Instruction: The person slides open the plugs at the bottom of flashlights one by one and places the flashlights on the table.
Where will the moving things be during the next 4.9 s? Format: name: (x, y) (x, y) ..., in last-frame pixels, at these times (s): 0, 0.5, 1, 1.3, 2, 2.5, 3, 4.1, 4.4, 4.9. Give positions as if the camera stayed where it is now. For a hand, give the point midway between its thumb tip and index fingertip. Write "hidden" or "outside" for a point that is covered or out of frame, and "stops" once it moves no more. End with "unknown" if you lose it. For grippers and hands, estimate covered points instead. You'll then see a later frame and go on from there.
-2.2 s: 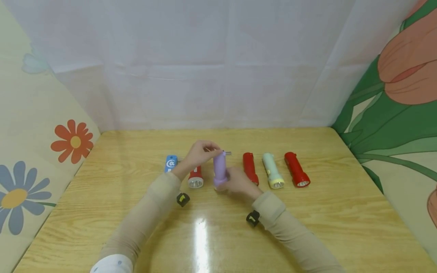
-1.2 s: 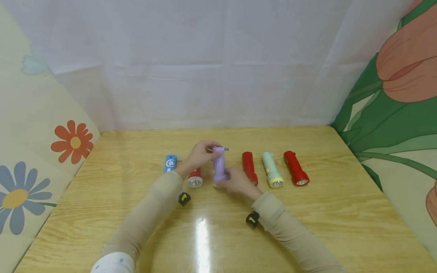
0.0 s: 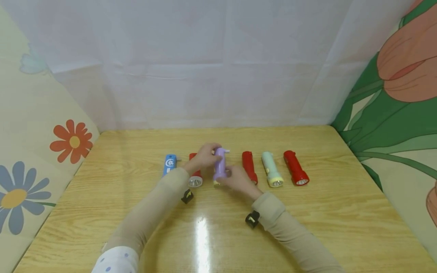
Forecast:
left hand: (223, 153) (222, 154) (222, 155) (222, 155) (219, 148) (214, 147) (211, 153) (234, 153) (238, 152) (241, 152)
right hand: (219, 176) (220, 178) (220, 179) (220, 179) (228, 174) (239, 171) (256, 174) (266, 173) (264, 173) (259, 173)

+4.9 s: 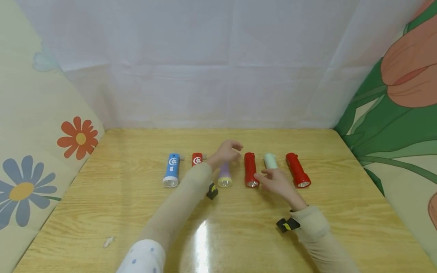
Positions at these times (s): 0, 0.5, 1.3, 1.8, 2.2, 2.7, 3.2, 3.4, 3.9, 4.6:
left hand: (243, 152) (245, 153) (248, 159) (250, 152) (249, 148) (249, 145) (249, 145) (250, 144) (252, 146) (254, 152)
right hand: (261, 174) (259, 174) (254, 178) (254, 175) (254, 175) (254, 174) (254, 174) (254, 174) (254, 176) (251, 174)

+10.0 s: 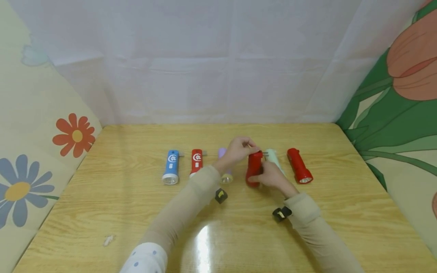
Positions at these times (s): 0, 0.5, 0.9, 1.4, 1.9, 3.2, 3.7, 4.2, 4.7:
left hand: (261, 150) (259, 148) (261, 149) (259, 147) (256, 147) (250, 150) (251, 152) (252, 151) (251, 147)
right hand: (254, 176) (254, 176) (254, 175) (254, 175) (255, 175) (253, 175) (252, 174) (255, 174) (268, 170)

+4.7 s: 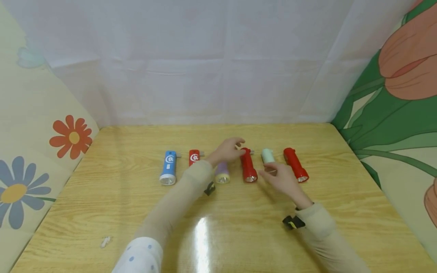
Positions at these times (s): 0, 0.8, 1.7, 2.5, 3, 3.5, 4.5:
left hand: (248, 147) (260, 149) (269, 147) (269, 151) (268, 150) (270, 146) (272, 143)
right hand: (265, 169) (283, 170) (282, 171) (277, 173) stops

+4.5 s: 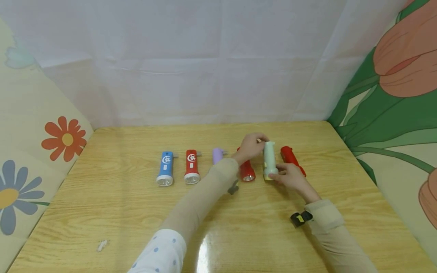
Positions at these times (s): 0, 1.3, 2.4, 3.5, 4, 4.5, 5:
left hand: (269, 142) (273, 140) (278, 146) (281, 152) stops

